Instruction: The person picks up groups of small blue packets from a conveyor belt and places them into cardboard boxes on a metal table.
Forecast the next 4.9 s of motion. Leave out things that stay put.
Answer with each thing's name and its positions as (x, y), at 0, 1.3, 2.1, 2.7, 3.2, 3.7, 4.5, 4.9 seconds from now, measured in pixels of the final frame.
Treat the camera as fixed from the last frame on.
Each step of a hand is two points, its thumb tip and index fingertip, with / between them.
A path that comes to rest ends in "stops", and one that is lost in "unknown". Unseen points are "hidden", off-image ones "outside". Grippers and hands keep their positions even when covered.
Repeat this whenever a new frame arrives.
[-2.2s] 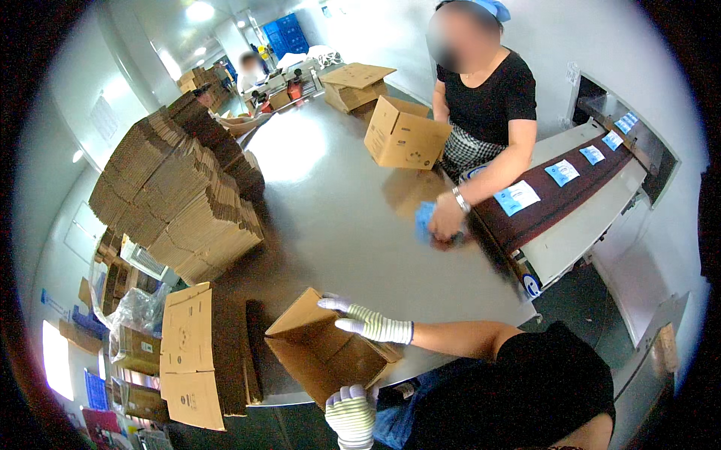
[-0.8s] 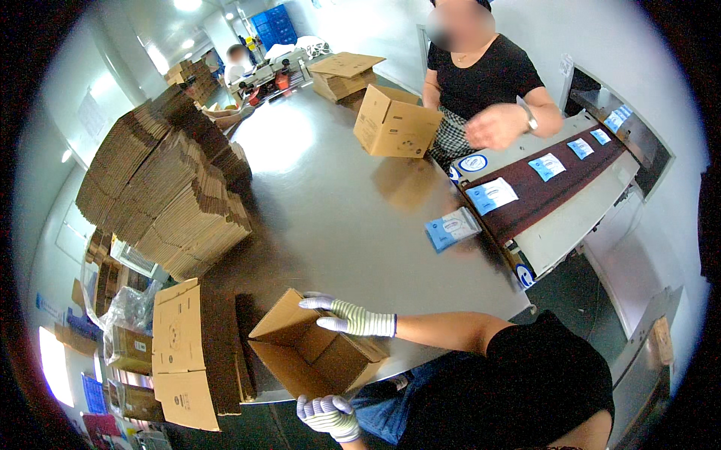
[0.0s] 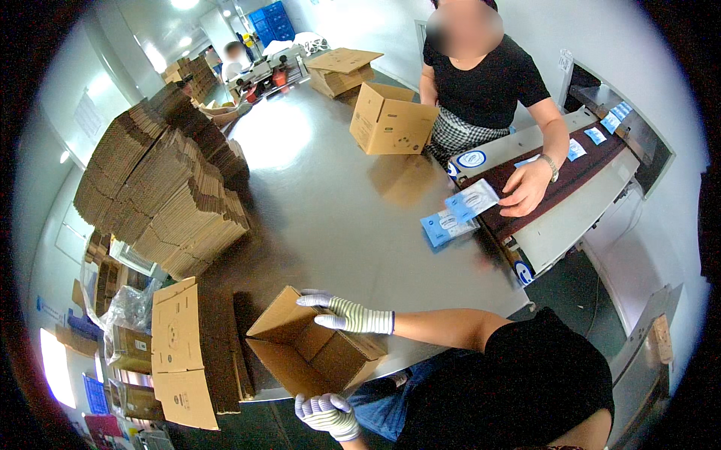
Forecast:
bunch of blue packets: hidden hidden (448, 225) (448, 225) (448, 225) (448, 225) (424, 284) (342, 363)
left hand: (329, 395)/(332, 401) (333, 394)/(334, 402) (331, 394)/(331, 402) (347, 383)/(331, 397) (345, 378)/(332, 395) (345, 377)/(332, 395) (364, 375)/(349, 390) (394, 380)/(385, 387)
right hand: (317, 324)/(299, 303) (317, 322)/(299, 300) (316, 323)/(299, 302) (349, 322)/(338, 316) (378, 326)/(374, 322) (449, 199)/(443, 192) (433, 300)/(423, 270) (351, 351)/(323, 343)

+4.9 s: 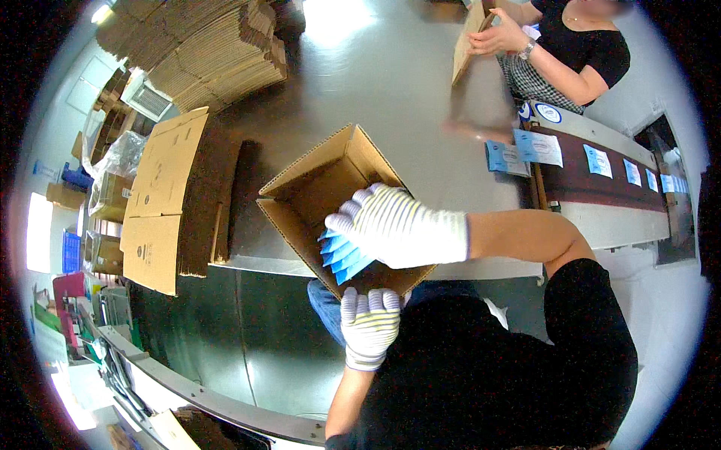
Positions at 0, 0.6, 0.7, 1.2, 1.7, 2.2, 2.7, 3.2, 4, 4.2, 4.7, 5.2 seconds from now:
open cardboard box: (336, 208) (394, 195) (404, 192) (421, 181) (414, 168) (408, 166) (365, 184) (351, 205) (422, 196) (422, 194) (419, 182) (419, 173)
bunch of blue packets: (350, 250) (369, 250) stops
bunch of blue packets: (508, 157) (508, 157) (508, 157) (508, 157) (508, 157) (512, 161) (463, 181) (353, 219) stops
left hand: (399, 292)/(387, 296) (391, 288)/(375, 294) (389, 289)/(373, 289) (383, 286)/(369, 287) (382, 286)/(367, 283) (379, 282)/(365, 277) (392, 286)/(379, 282) (398, 299)/(392, 292) (384, 291)/(376, 285) stops
right hand: (369, 240)/(340, 218) (426, 223)/(419, 195) (443, 207)/(438, 181) (480, 169)/(480, 153) (507, 129)/(510, 119) (506, 167)/(510, 154) (464, 228)/(449, 180) (373, 269)/(358, 253) (520, 152)/(517, 142) (527, 143)/(526, 134) (525, 131)/(528, 125) (512, 143)/(508, 136)

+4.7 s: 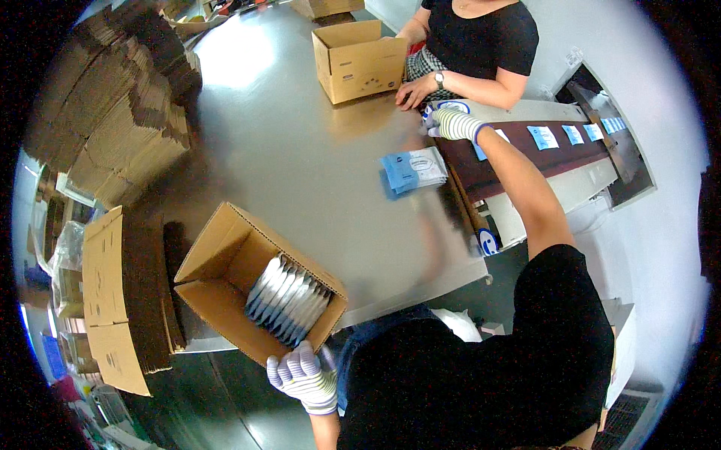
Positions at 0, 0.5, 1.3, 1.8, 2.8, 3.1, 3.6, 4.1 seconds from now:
open cardboard box: (259, 285) (244, 272) (200, 339) (177, 357) (146, 25) stops
bunch of blue packets: (413, 171) (414, 171) (336, 232) (250, 266) hidden hidden hidden hidden
left hand: (320, 346)/(306, 343) (321, 348)/(307, 344) (329, 344)/(317, 343) (315, 348)/(301, 346) (302, 341)/(284, 324) (300, 355)/(284, 340) (273, 363)/(257, 350) (224, 374)/(204, 364)
right hand: (430, 135)/(433, 128) (421, 151)/(417, 144) (353, 272)/(324, 231) (317, 354)/(291, 312) outside outside outside outside

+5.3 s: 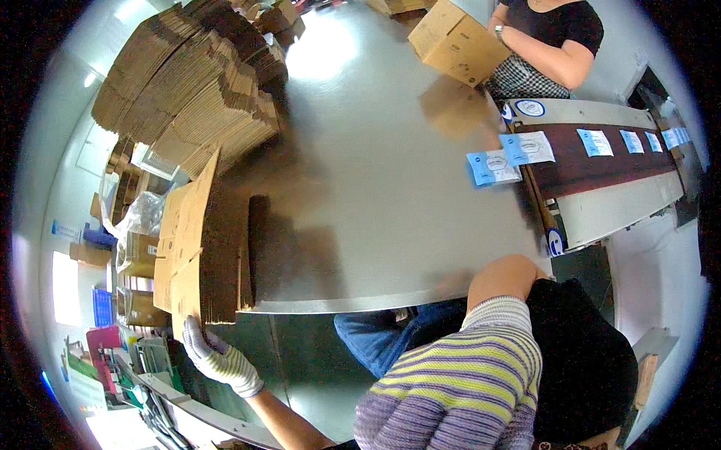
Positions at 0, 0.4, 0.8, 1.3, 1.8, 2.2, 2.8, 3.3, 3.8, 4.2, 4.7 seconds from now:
folding cardboard box: (189, 245) (264, 216) (316, 233) (342, 249) (333, 253) (336, 262) (308, 246) (323, 267) (310, 260) (302, 258) (309, 246)
left hand: (204, 331)/(190, 319) (241, 345)/(224, 331) (258, 350)/(252, 340) (256, 330)/(265, 330) (297, 324)/(285, 314) (335, 279)/(328, 262) (311, 304)/(312, 283) (300, 330)/(271, 313) (348, 329)/(330, 322) (347, 331)/(330, 325) (349, 309)/(338, 300)
right hand: outside/(389, 447) outside/(393, 443) (424, 344)/(389, 326) (367, 179)/(383, 133) (345, 229)/(353, 189) (346, 219)/(350, 192) (327, 258)/(334, 200) (375, 299)/(361, 273) (451, 283)/(405, 133) (412, 241)/(398, 179) (431, 216)/(416, 161)

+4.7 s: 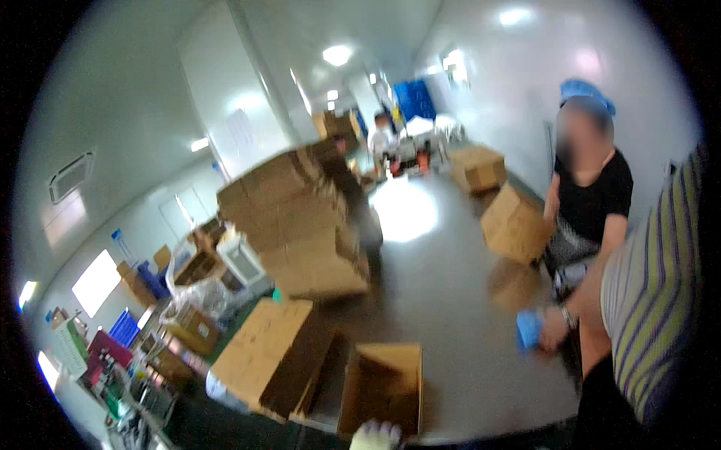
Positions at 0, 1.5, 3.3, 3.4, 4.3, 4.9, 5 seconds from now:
folding cardboard box: (382, 389) (399, 383) (399, 389) (396, 390) (403, 395) stops
bunch of blue packets: hidden (543, 337) (516, 374) (511, 380) (398, 419) (421, 420) (421, 420)
left hand: (399, 440)/(393, 431) (415, 434)/(405, 431) (416, 428)/(397, 436) (416, 428)/(397, 436) (431, 446)/outside (428, 446)/outside (428, 444)/(414, 449)
right hand: (477, 377)/(474, 343) (415, 428)/(428, 417) (522, 387)/(524, 372) (517, 397)/(519, 380) (409, 416)/(401, 403) (441, 403)/(440, 385) (459, 392)/(460, 376)

